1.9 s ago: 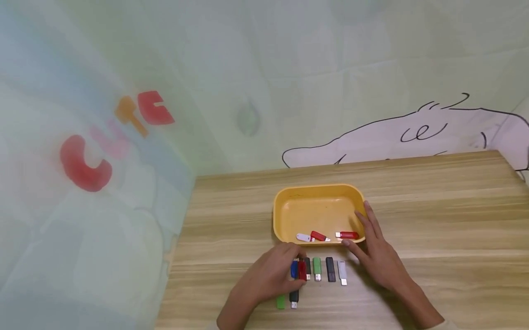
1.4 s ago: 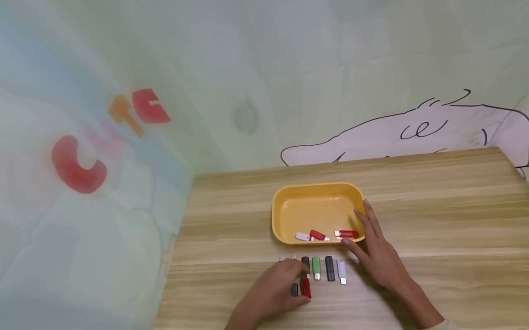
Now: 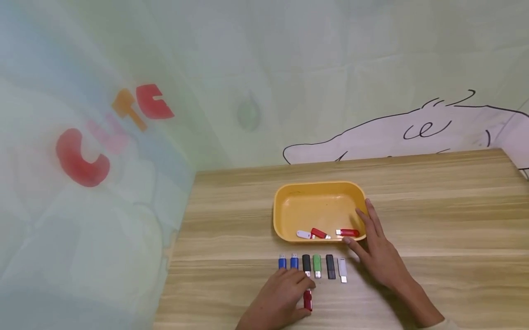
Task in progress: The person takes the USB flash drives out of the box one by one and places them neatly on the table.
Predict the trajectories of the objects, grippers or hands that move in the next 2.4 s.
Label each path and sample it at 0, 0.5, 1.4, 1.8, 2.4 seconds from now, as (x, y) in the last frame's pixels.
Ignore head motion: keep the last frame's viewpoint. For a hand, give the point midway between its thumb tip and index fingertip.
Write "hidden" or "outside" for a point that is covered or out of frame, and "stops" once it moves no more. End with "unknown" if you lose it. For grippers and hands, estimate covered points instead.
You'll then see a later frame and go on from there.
left hand: (303, 300) (303, 301) (303, 294) (299, 273) (300, 228)

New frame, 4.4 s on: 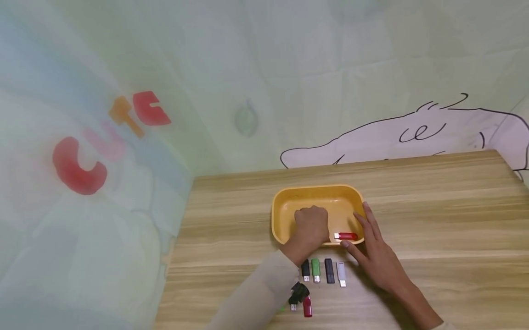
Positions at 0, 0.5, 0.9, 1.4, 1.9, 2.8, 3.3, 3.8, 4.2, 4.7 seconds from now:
red USB flash drive: hidden hidden hidden hidden hidden (311, 225) (310, 223) (309, 229) (310, 234) (310, 242)
left hand: (312, 230) (313, 230) (314, 232) (313, 227) (308, 226) (304, 223) (303, 223) (304, 228) (304, 232) (305, 242)

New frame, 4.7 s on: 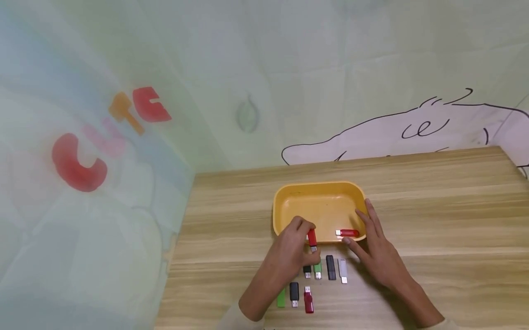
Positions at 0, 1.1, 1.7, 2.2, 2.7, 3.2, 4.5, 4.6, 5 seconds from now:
red USB flash drive: (312, 239) (314, 267) (318, 281) (319, 290) (320, 294) stops
left hand: (307, 239) (308, 268) (312, 283) (315, 290) (316, 297) (317, 298) (306, 239) (305, 234) (298, 222)

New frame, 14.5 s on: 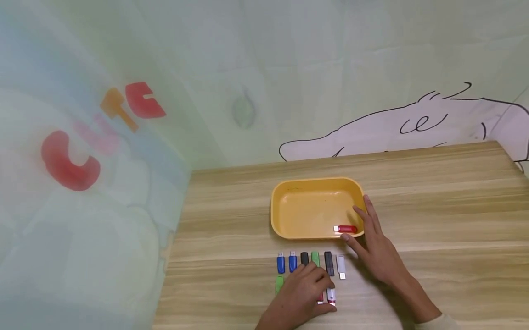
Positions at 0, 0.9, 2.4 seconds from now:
left hand: (326, 296) (326, 296) (324, 222)

